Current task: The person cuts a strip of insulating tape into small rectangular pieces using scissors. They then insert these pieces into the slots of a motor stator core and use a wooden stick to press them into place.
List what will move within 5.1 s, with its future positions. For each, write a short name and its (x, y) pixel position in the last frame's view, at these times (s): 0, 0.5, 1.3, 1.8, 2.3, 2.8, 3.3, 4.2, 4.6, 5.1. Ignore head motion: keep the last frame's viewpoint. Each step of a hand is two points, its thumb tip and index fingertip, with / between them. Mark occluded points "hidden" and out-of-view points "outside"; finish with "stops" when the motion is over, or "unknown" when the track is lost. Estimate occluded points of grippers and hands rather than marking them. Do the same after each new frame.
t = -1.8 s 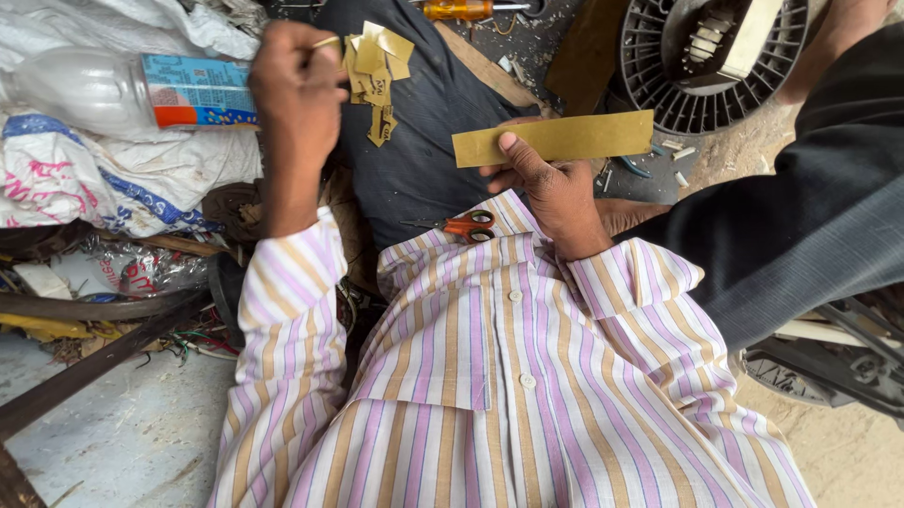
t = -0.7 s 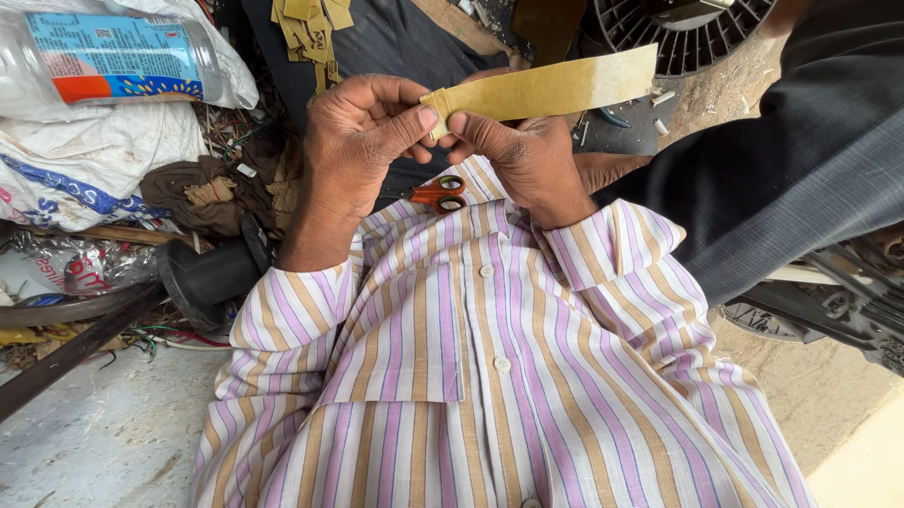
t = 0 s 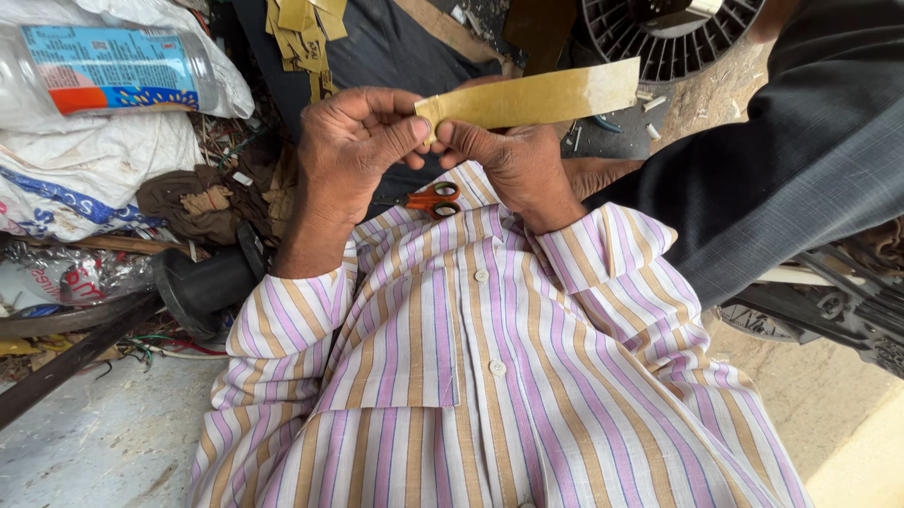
long yellow insulating tape strip: (530, 99) (517, 102) (456, 31) (495, 53) (494, 60) (508, 57) (512, 102) (485, 52) (466, 108) (558, 92)
orange-handled scissors: (424, 200) (424, 200) (429, 179) (421, 176) (422, 176) (419, 166) (434, 190) (443, 189) stops
small yellow tape rectangle: (428, 119) (415, 130) (335, 93) (376, 100) (381, 114) (386, 115) (277, 68) (340, 103) (408, 107) (430, 118)
left hand: (423, 119)/(420, 106) (413, 125)/(408, 115) (324, 83)/(316, 70) (367, 95)/(365, 84) (376, 104)/(374, 93) (382, 104)/(372, 98) (278, 65)/(259, 51) (338, 101)/(327, 89) (407, 98)/(401, 90) (447, 171)/(445, 149)
right hand: (451, 130)/(449, 106) (439, 138)/(438, 109) (440, 219)/(413, 161) (430, 227)/(405, 153) (434, 214)/(412, 148) (428, 206)/(407, 143) (454, 203)/(434, 183) (510, 79)/(504, 61) (509, 113)/(514, 74) (518, 119)/(507, 104)

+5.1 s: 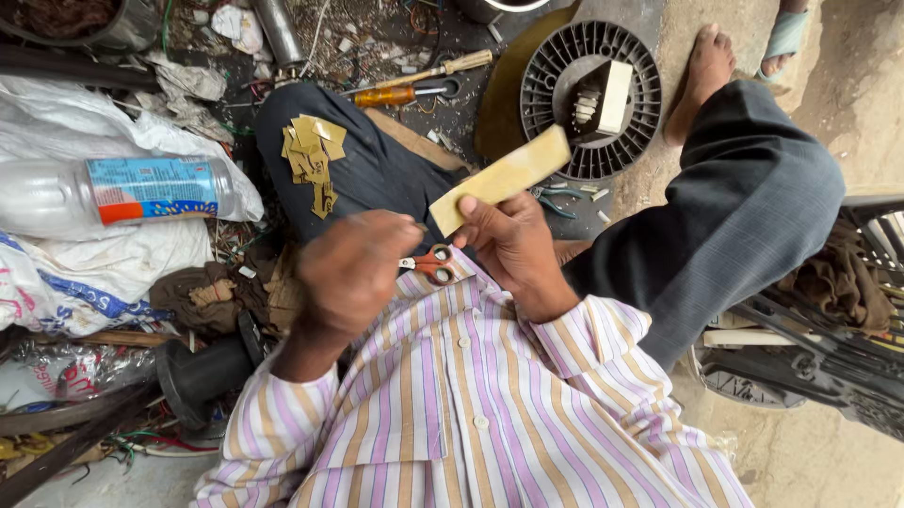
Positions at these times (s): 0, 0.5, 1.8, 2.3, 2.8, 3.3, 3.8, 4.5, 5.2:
long yellow insulating tape strip: (500, 179) (486, 192) (459, 180) (435, 174) (421, 168) (434, 163) (413, 117) (413, 117) (450, 143)
orange-handled scissors: (424, 264) (424, 264) (415, 262) (408, 264) (409, 247) (408, 243) (417, 238) (450, 243) (450, 243)
small yellow tape rectangle: (403, 202) (420, 210) (399, 209) (378, 201) (368, 193) (379, 195) (360, 197) (255, 163) (386, 204)
left hand: (415, 239)/(412, 222) (417, 209)/(408, 194) (393, 205)/(391, 196) (371, 190)/(368, 184) (362, 185)/(357, 179) (373, 188)/(368, 182) (352, 195)/(349, 186) (246, 140)/(244, 136) (380, 196)/(372, 183)
right hand: (472, 200)/(464, 190) (442, 218)/(441, 200) (427, 279)/(412, 254) (420, 272)/(406, 238) (417, 286)/(396, 233) (418, 274)/(401, 227) (428, 268)/(409, 224) (428, 122)/(423, 145) (454, 158)/(452, 150)

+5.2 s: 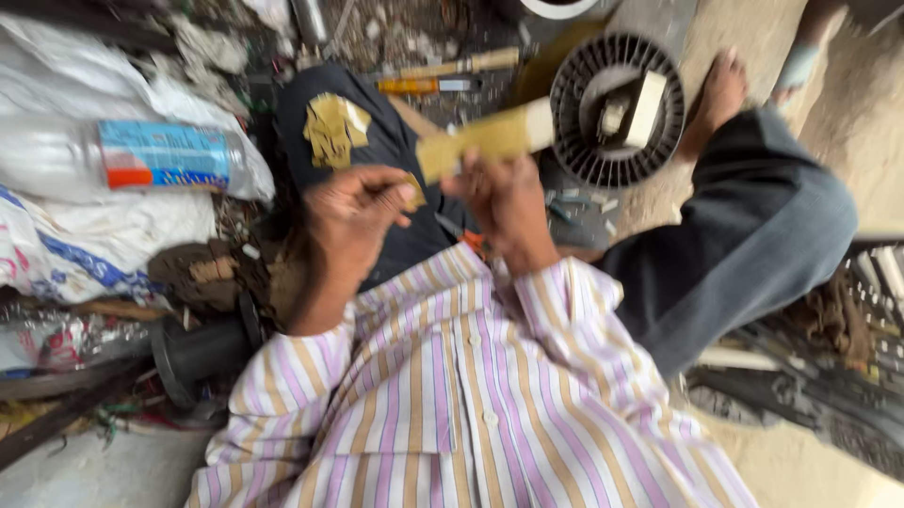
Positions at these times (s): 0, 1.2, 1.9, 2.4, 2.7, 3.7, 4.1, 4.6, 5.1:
long yellow insulating tape strip: (487, 138) (485, 179) (468, 168) (457, 163) (449, 159) (468, 164) (476, 176) (472, 200) (433, 209)
orange-handled scissors: (470, 240) (470, 240) (470, 240) (463, 237) (463, 229) (435, 239) (440, 236) (426, 244) (428, 269)
small yellow tape rectangle: (412, 195) (432, 190) (414, 184) (403, 179) (395, 177) (410, 183) (419, 195) (403, 196) (377, 221)
left hand: (407, 185)/(400, 172) (425, 188)/(418, 177) (408, 181)/(404, 175) (397, 175)/(392, 169) (389, 173)/(382, 166) (403, 179)/(398, 173) (411, 192)/(406, 184) (396, 191)/(387, 188) (371, 217)/(365, 212)
right hand: (479, 157)/(478, 148) (449, 199)/(441, 185) (454, 231)/(453, 211) (469, 242)/(474, 228) (473, 236)/(476, 224) (442, 275)/(422, 222) (442, 272)/(425, 220) (432, 278)/(411, 230) (414, 284)/(403, 257)

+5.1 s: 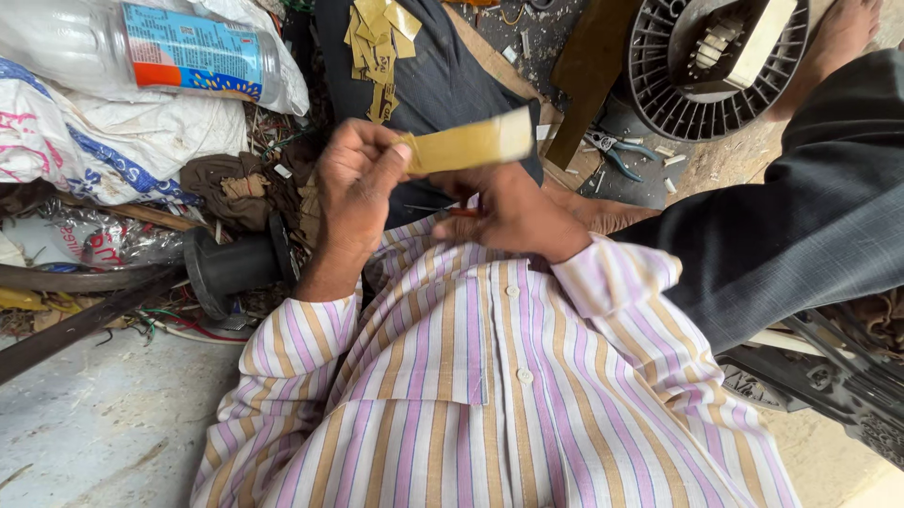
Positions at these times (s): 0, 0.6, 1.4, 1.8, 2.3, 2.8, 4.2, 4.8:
long yellow insulating tape strip: (473, 144) (501, 119) (545, 81) stops
orange-handled scissors: (460, 212) (478, 181) stops
small yellow tape rectangle: (408, 152) (456, 148) (529, 141) (524, 136) (528, 135) (558, 121) stops
small yellow tape rectangle: hidden hidden hidden hidden (360, 57) (468, 106) (552, 169) (552, 179)
small glossy pale tape piece: hidden (346, 58) (453, 3) stops
left hand: (402, 147)/(396, 141) (320, 33)/(332, 54) (505, 135)/(510, 121) (440, 90)/(438, 79) (374, 62)/(360, 38) (446, 112)/(441, 110) (552, 163)/(551, 148) (552, 162)/(548, 157)
right hand: (444, 228)/(435, 196) (507, 103)/(492, 104) (516, 158)/(520, 150) (523, 151)/(526, 143) (515, 151)/(524, 127) (510, 138)/(495, 135) (566, 165)/(565, 156) (568, 163)/(565, 162)

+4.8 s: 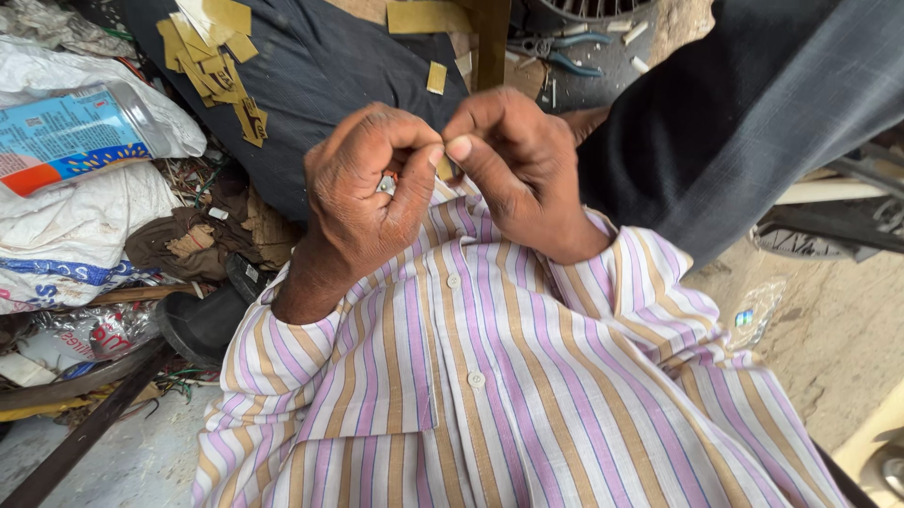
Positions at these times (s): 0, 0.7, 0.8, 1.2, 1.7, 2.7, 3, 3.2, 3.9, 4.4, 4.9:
small yellow tape rectangle: (445, 162) (434, 123) (439, 115) (443, 136) (446, 149) (448, 134) (458, 144) (462, 142) (455, 112) (455, 113) (477, 107)
left hand: (439, 141)/(428, 140) (429, 126)/(423, 118) (426, 122)/(420, 105) (427, 118)/(431, 111) (434, 123)/(427, 127) (451, 137)/(436, 132) (442, 136)/(438, 138) (454, 141)/(448, 139) (432, 115)/(423, 104) (437, 109)/(429, 99) (475, 131)/(472, 122)
right hand: (454, 138)/(453, 135) (455, 121)/(453, 118) (453, 121)/(452, 116) (445, 145)/(448, 137) (453, 129)/(450, 123) (461, 134)/(460, 131) (480, 138)/(469, 134) (471, 128)/(463, 128) (468, 122)/(477, 99) (479, 107)/(486, 104) (503, 99)/(505, 94)

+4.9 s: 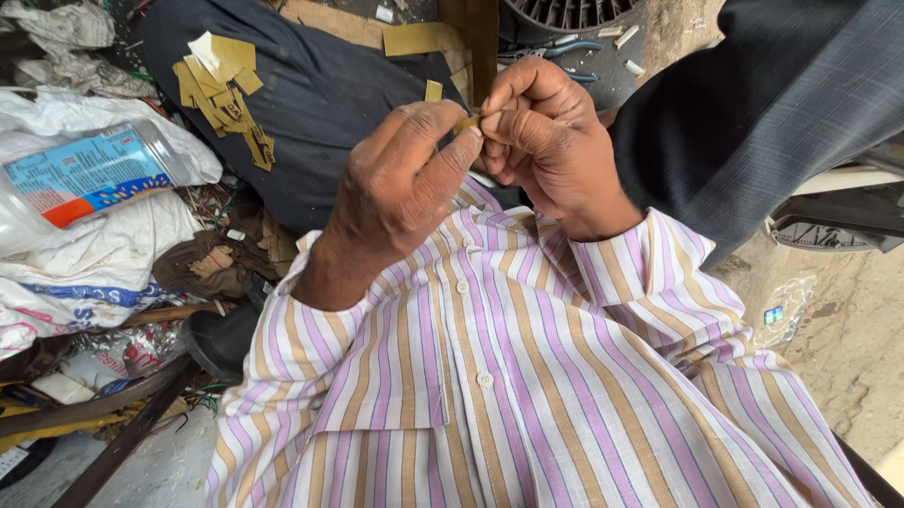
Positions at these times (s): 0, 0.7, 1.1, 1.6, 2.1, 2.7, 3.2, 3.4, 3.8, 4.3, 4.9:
square metal motor stator core: hidden hidden outside outside (568, 45) (556, 49) (550, 46) (544, 47) (561, 40) (574, 42) (566, 46)
small yellow tape rectangle: (468, 124) (477, 96) (467, 97) (449, 73) (497, 52) hidden hidden hidden (490, 57) (500, 63) (495, 55)
left hand: (467, 147)/(462, 139) (476, 138)/(475, 96) (463, 104)/(458, 86) (450, 78)/(441, 52) (494, 60)/(495, 29) (481, 53)/(482, 33) (473, 73)/(486, 43) (480, 64)/(489, 36) (476, 80)/(472, 42) (484, 85)/(486, 48) (483, 77)/(490, 55)
right hand: (492, 115)/(494, 110) (487, 128)/(479, 124) (497, 114)/(512, 65) (528, 11)/outside (540, 164)/outside (506, 160)/outside (504, 163)/outside (503, 165)/outside (520, 158)/outside (533, 156)/outside (518, 162)/outside

